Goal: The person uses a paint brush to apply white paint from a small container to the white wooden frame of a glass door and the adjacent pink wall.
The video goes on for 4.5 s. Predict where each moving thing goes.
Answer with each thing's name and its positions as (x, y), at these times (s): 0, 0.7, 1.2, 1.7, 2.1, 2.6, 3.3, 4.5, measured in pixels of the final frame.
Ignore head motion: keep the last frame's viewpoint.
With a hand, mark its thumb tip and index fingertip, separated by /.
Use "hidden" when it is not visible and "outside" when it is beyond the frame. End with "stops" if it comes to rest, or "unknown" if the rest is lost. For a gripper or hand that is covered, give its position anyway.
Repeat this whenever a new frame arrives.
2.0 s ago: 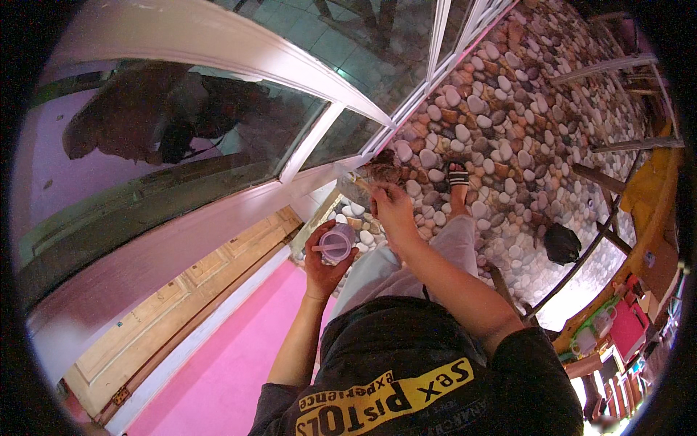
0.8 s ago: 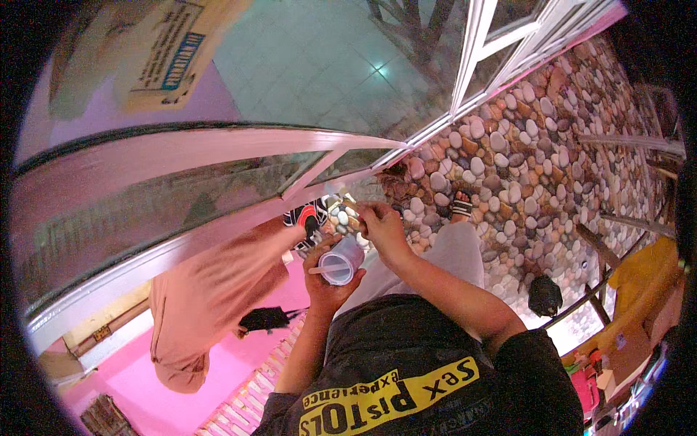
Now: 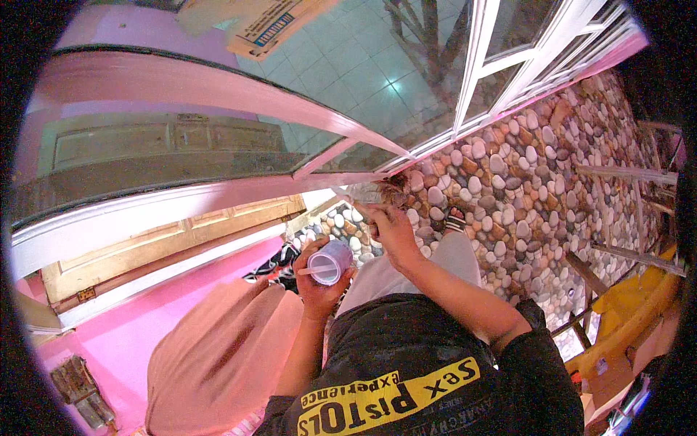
small clear plastic paint cup: (328, 264) (318, 264) (307, 263) (307, 260) (312, 259) (314, 255) (349, 293) (396, 328)
wooden-handled paint brush: (356, 204) (347, 201) (351, 220) (311, 232) (360, 252) (419, 247) (455, 220) (475, 253)
left hand: (354, 269)/(315, 250) (341, 273)/(308, 249) (326, 275)/(299, 249) (324, 271)/(305, 244) (327, 274)/(310, 246) (328, 267)/(309, 243) (369, 296)/(339, 280) (420, 327)/(388, 318)
right hand: (372, 210)/(366, 216) (354, 206)/(351, 206) (352, 223)/(357, 215) (318, 246)/(322, 233) (365, 267)/(368, 253) (435, 266)/(433, 260) (469, 234)/(465, 222) (496, 263)/(487, 249)

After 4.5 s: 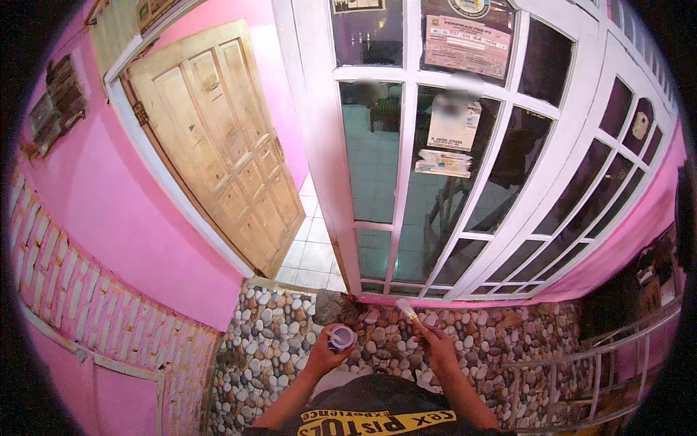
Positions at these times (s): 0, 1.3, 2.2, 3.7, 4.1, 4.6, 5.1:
small clear plastic paint cup: (341, 339) (334, 354) (338, 349) (395, 333) (396, 336) stops
wooden-handled paint brush: (415, 320) (411, 328) (440, 324) (485, 283) (494, 276) (492, 273) (504, 264)
left hand: (357, 349)/(342, 328) (348, 363)/(335, 343) (352, 359)/(340, 338) (407, 341)/(392, 322) (409, 344)/(394, 324) (407, 348)/(390, 331) (409, 348)/(393, 330)
right hand: (426, 329)/(422, 324) (420, 338)/(414, 334) (446, 331)/(442, 328) (488, 285)/(489, 285) (497, 279)/(497, 277) (495, 278)/(496, 274) (507, 270)/(508, 267)

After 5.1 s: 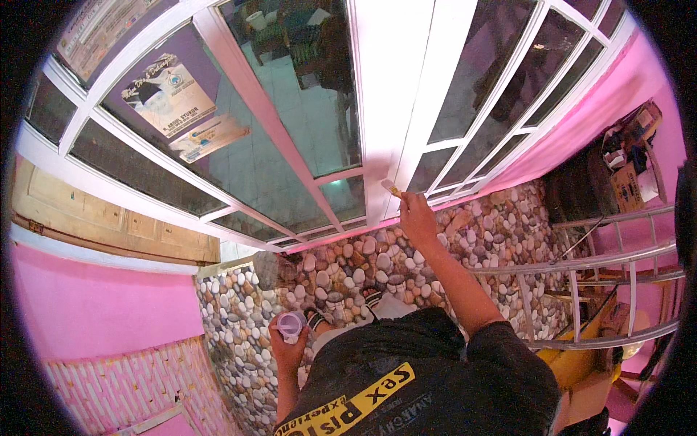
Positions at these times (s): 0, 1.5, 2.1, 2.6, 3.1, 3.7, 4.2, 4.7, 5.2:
small clear plastic paint cup: (290, 326) (293, 311) (301, 294) (308, 291) (339, 247) (355, 239) (377, 224) (392, 220) (383, 225)
wooden-handled paint brush: (397, 193) (423, 196) (421, 183) (434, 182) (416, 228) (359, 235) (387, 220) (431, 210) (444, 204)
left hand: (307, 329)/(283, 315) (311, 317)/(289, 301) (319, 303)/(299, 281) (324, 299)/(305, 277) (354, 259)/(338, 228) (361, 255)/(348, 222) (383, 240)/(368, 210) (403, 232)/(383, 207) (399, 236)/(378, 212)
right hand: (404, 201)/(405, 194) (426, 205)/(432, 201) (420, 192)/(427, 184) (436, 194)/(440, 187) (436, 237)/(437, 228) (370, 252)/(373, 243) (398, 232)/(402, 224) (447, 211)/(443, 205) (457, 209)/(449, 209)

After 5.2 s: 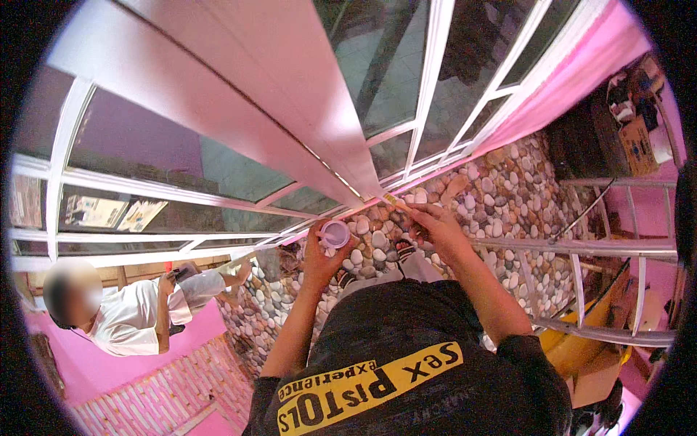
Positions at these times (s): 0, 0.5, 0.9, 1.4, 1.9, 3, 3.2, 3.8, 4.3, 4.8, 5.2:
small clear plastic paint cup: (334, 234) (319, 249) (318, 254) (320, 255) (322, 259) (319, 261) (319, 261) (324, 264) (331, 280) (326, 298) (338, 318)
wooden-handled paint brush: (399, 204) (388, 187) (383, 181) (380, 175) (379, 173) (384, 180) (379, 174) (389, 172) (371, 203) (340, 228) (336, 269)
left hand: (353, 244)/(328, 221) (337, 256)/(313, 236) (339, 260)/(314, 241) (339, 262)/(316, 245) (341, 265)/(317, 246) (337, 268)/(314, 251) (337, 267)/(315, 250) (340, 273)/(316, 261) (348, 280)/(323, 275) (343, 297)/(313, 288) (356, 318)/(328, 315)
right hand: (413, 210)/(407, 207) (394, 192)/(394, 196) (390, 184)/(388, 188) (388, 179)/(386, 184) (389, 177)/(383, 174) (392, 187)/(387, 184) (388, 178)/(385, 174) (397, 186)/(393, 177) (386, 207)/(380, 203) (362, 229)/(351, 224) (351, 268)/(341, 261)

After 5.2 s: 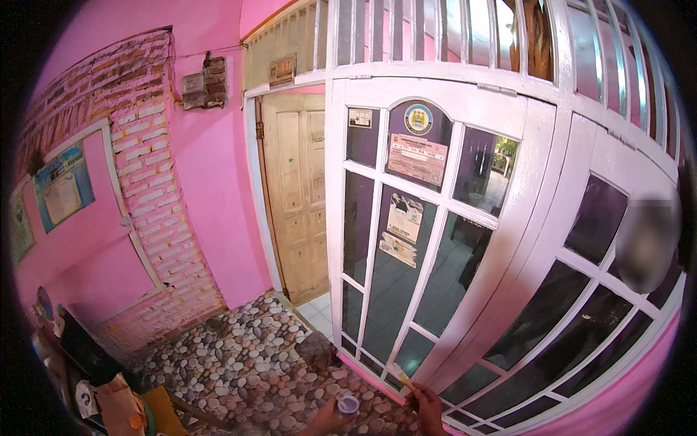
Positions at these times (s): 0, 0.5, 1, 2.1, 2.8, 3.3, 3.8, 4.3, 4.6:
small clear plastic paint cup: (347, 405) (354, 412) (338, 413) (329, 417) (313, 417) (310, 417) (292, 409) (252, 370) (245, 332)
wooden-handled paint brush: (408, 384) (410, 392) (386, 395) (373, 399) (351, 389) (349, 394) (330, 386) (279, 337) (277, 302)
left hand: (357, 417)/(344, 398) (362, 423)/(351, 406) (351, 425)/(337, 405) (334, 425)/(321, 407) (317, 428)/(302, 408) (319, 429)/(301, 410) (300, 420)/(285, 403) (260, 379)/(244, 362) (253, 342)/(237, 323)
right hand: (417, 390)/(414, 384) (418, 398)/(417, 391) (403, 402)/(397, 398) (390, 400)/(382, 398) (363, 389)/(359, 390) (364, 393)/(361, 394) (343, 383)/(342, 385) (292, 332)/(290, 335) (287, 300)/(285, 300)

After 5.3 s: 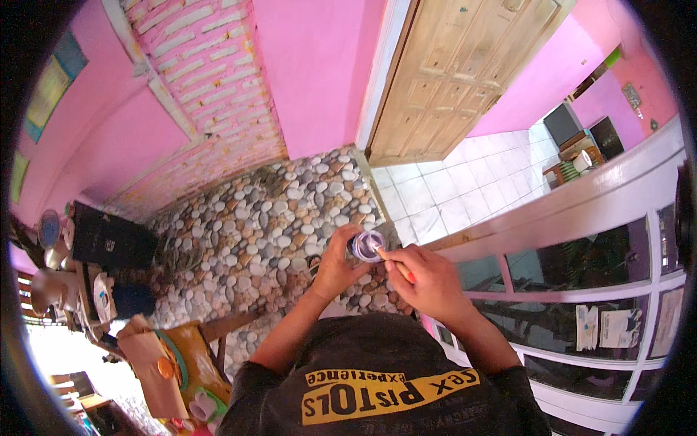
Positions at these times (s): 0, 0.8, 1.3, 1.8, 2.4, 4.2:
small clear plastic paint cup: (367, 246) (332, 154) (368, 98) (371, 90) (338, 89) (344, 88)
wooden-handled paint brush: (390, 259) (340, 138) (397, 78) (416, 79) (392, 87) (400, 71)
left hand: (369, 262)/(359, 230) (340, 168)/(330, 141) (375, 107)/(365, 89) (380, 98)/(370, 85) (348, 97)/(336, 84) (354, 95)/(343, 83)
right hand: (391, 270)/(393, 256) (342, 143)/(345, 139) (405, 79)/(404, 81) (429, 80)/(423, 84) (396, 86)/(393, 89) (404, 70)/(401, 72)

